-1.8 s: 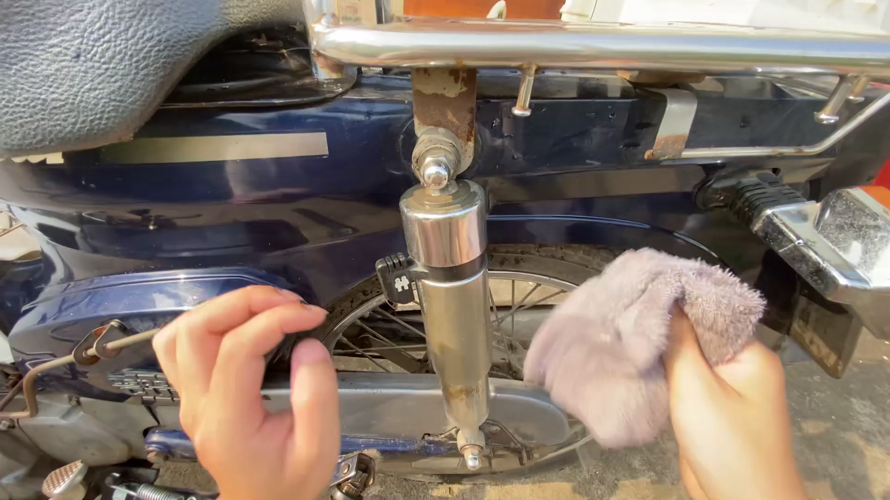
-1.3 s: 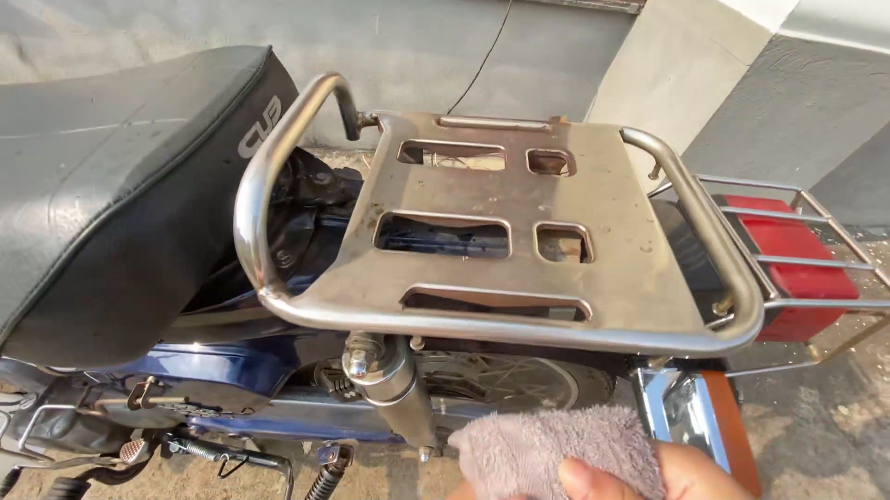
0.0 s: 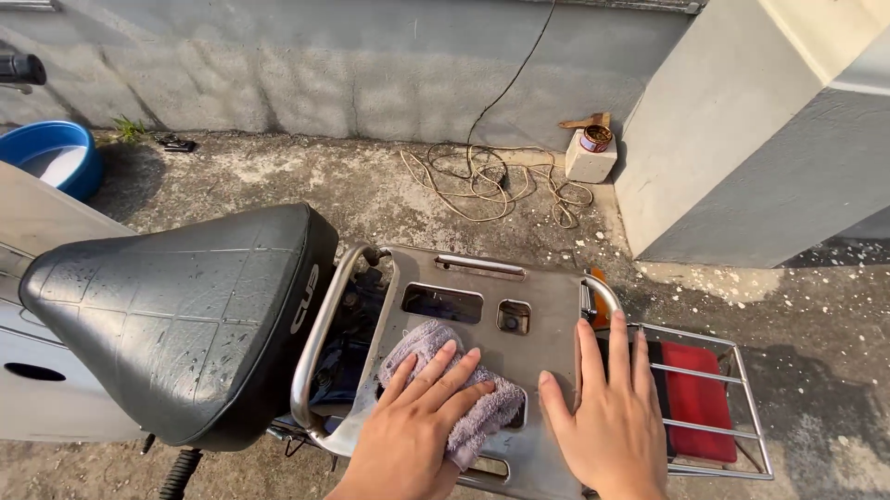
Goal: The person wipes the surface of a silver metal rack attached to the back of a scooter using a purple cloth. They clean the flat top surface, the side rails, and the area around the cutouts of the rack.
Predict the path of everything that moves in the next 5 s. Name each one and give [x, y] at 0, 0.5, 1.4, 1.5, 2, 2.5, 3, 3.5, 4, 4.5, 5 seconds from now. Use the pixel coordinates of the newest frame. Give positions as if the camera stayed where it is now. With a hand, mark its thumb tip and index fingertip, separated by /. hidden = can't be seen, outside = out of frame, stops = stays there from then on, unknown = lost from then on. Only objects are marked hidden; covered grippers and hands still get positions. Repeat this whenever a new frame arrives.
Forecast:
purple cloth: [449, 386] [402, 349] [408, 290] [424, 339] [410, 371] [415, 322] [392, 319] [433, 310] [483, 376] [604, 275] [531, 322]
left hand: [455, 447]/[490, 386] [395, 419]/[407, 339] [459, 320]/[441, 271] [474, 400]/[466, 327] [431, 436]/[442, 367] [404, 317]/[390, 297] [414, 359]/[390, 290] [493, 339]/[471, 294] [470, 342]/[491, 350] [365, 307]/[360, 264] [350, 320]/[355, 293]
right hand: [546, 380]/[583, 323] [540, 385]/[574, 333] [540, 387]/[576, 334] [541, 388]/[576, 333] [538, 386]/[575, 333] [538, 388]/[573, 336] [541, 388]/[576, 334] [541, 388]/[576, 332] [570, 381]/[588, 332] [598, 310]/[600, 282] [510, 346]/[526, 303]

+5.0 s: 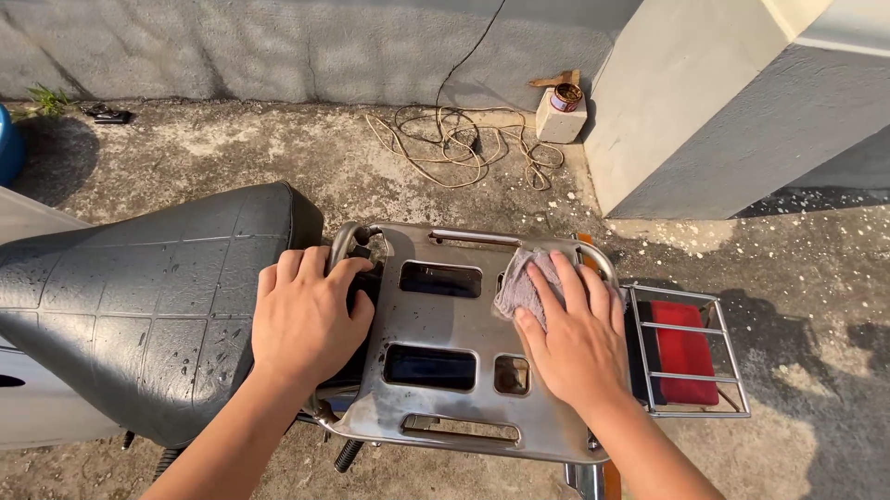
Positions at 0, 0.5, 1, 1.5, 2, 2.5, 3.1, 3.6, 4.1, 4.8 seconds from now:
purple cloth: [540, 287] [540, 336] [555, 345] [544, 300] [562, 266] [539, 277] [530, 343] [507, 281] [536, 317] [540, 271]
right hand: [521, 313]/[532, 269] [522, 387]/[516, 322] [517, 387]/[540, 326] [511, 334]/[529, 278] [529, 294]/[552, 246] [503, 316]/[520, 260] [514, 404]/[513, 328] [478, 318]/[486, 260] [515, 370]/[523, 300] [510, 316]/[526, 258]

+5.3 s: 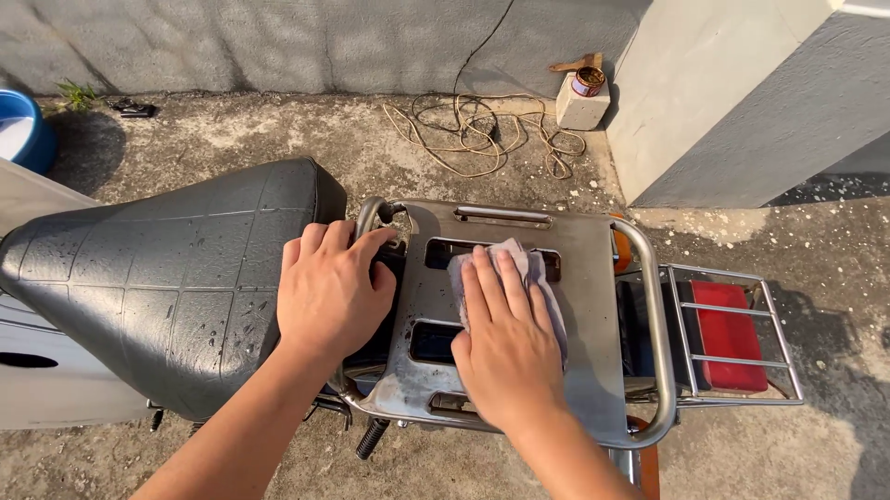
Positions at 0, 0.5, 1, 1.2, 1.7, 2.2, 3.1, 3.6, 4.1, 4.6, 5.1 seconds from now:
purple cloth: [503, 289] [490, 327] [492, 337] [596, 245] [577, 259] [566, 256] [556, 248] [560, 288] [557, 306] [578, 247] [559, 271]
left hand: [378, 265]/[390, 231] [375, 268]/[387, 237] [380, 270]/[393, 238] [378, 267]/[392, 238] [381, 269]/[392, 244] [382, 277]/[388, 253] [379, 271]/[390, 245] [380, 270]/[392, 246] [381, 272]/[392, 245] [384, 276]/[390, 254] [383, 277]/[390, 254]
right hand: [466, 330]/[466, 263] [477, 395]/[456, 319] [484, 348]/[496, 343] [613, 287]/[621, 240] [574, 292]/[592, 251] [547, 289]/[584, 245] [535, 275]/[566, 226] [536, 323]/[576, 272] [540, 347]/[573, 288] [556, 272]/[595, 226] [539, 304]/[570, 251]

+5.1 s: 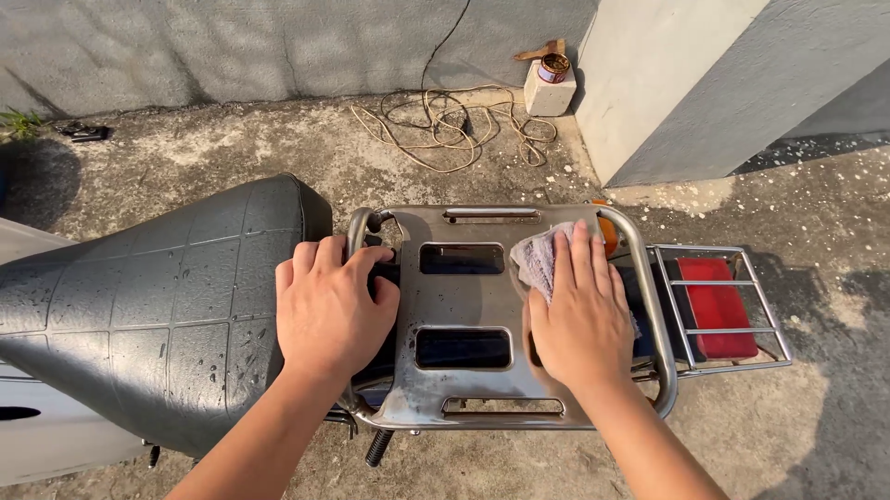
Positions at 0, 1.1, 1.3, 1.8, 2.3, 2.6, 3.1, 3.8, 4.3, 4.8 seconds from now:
purple cloth: [552, 260] [557, 307] [554, 276] [548, 310] [516, 357] [576, 324] [436, 269] [455, 213] [544, 210] [570, 206]
left hand: [378, 286]/[382, 262] [375, 280]/[384, 251] [373, 279]/[382, 253] [373, 278]/[383, 249] [376, 277]/[373, 232] [505, 347]/[487, 300] [452, 305]/[425, 247] [438, 230]/[437, 190] [570, 238]/[560, 201] [593, 221]/[602, 186]
right hand: [536, 294]/[560, 238] [549, 341]/[579, 277] [542, 314]/[569, 250] [539, 353]/[563, 280] [520, 404]/[523, 324] [551, 329]/[521, 297] [542, 311]/[573, 246] [548, 310]/[575, 249] [551, 313]/[586, 252] [627, 275]/[647, 282]

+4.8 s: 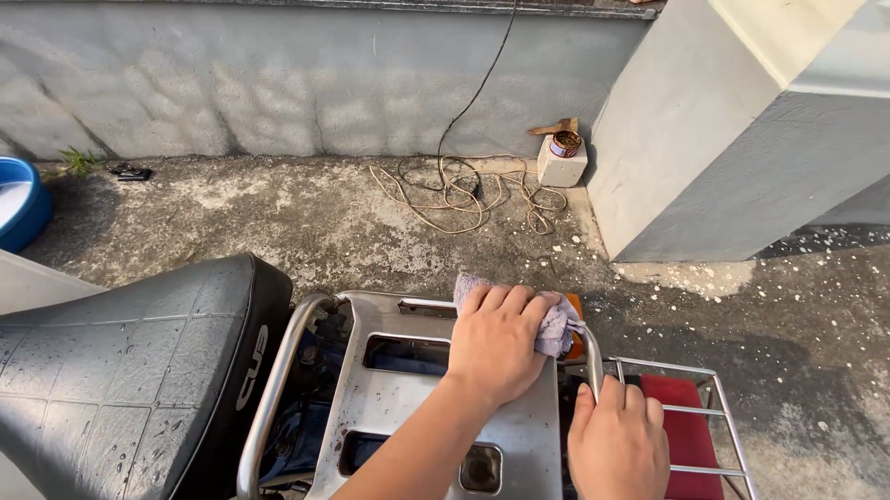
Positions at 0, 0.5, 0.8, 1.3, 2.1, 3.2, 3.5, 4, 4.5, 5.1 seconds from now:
purple cloth: [521, 314] [486, 332] [469, 361] [425, 412] [423, 340] [367, 296] [485, 388] [500, 345] [505, 357] [412, 482]
left hand: [542, 334]/[556, 298] [496, 379]/[526, 327] [498, 414]/[516, 355] [445, 464]/[460, 388] [448, 390]/[459, 326] [341, 334]/[346, 272] [540, 443]/[534, 367] [531, 388]/[542, 321] [543, 411]/[551, 340] outside/[445, 461]
right hand: [583, 390]/[605, 401] [585, 393]/[601, 409] [579, 396]/[593, 388] [582, 405]/[601, 356] [583, 413]/[599, 410] [586, 408]/[594, 411] [579, 409]/[592, 410] [578, 410]/[593, 418] [586, 389]/[594, 415] [586, 388]/[592, 416]

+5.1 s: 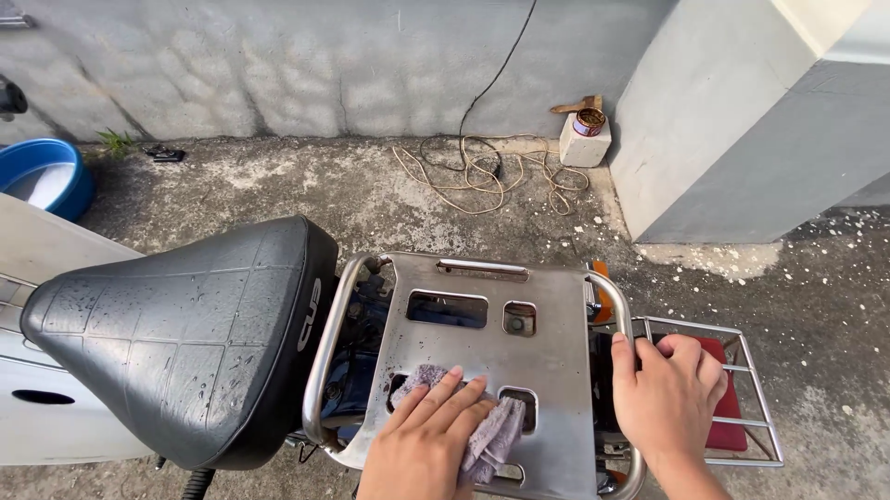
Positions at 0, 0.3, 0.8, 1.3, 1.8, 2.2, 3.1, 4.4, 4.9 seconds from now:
purple cloth: [462, 419] [348, 279] [357, 277] [372, 271] [362, 288] [362, 281] [351, 313] [349, 311] [338, 342]
left hand: [473, 468]/[492, 401] [377, 308]/[383, 256] [369, 269]/[377, 239] [360, 279]/[362, 245] [343, 316]/[338, 257] [351, 317]/[340, 251] [342, 349]/[325, 282] [338, 349]/[326, 277] [329, 391]/[312, 306]
right hand: [621, 342]/[625, 371] [625, 339]/[625, 379] [626, 340]/[626, 375] [625, 341]/[629, 374] [624, 338]/[628, 371] [618, 338]/[632, 363] [546, 387]/[549, 337] stops

